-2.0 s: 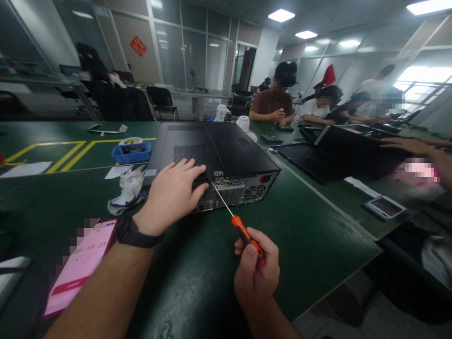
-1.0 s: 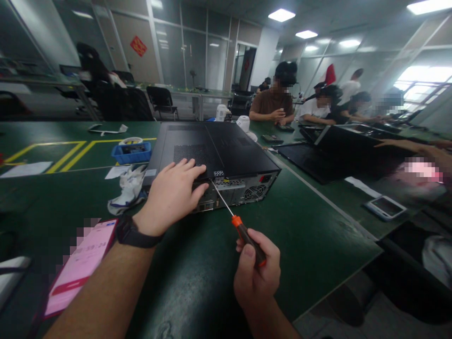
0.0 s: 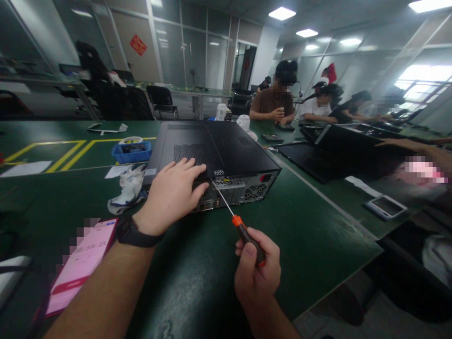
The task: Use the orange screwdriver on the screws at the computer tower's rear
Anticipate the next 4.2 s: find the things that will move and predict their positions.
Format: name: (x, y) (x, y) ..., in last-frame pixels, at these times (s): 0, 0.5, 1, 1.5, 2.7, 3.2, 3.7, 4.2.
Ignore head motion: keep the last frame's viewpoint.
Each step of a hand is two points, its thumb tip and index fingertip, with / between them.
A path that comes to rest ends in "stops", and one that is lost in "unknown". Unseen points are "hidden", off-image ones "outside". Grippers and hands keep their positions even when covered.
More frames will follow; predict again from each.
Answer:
right hand: (246, 246)/(249, 231) (246, 245)/(250, 230) (246, 247)/(249, 233) (245, 247)/(249, 232) (245, 245)/(249, 232) (244, 244)/(249, 230) (249, 237)/(252, 229) (247, 245)/(252, 231)

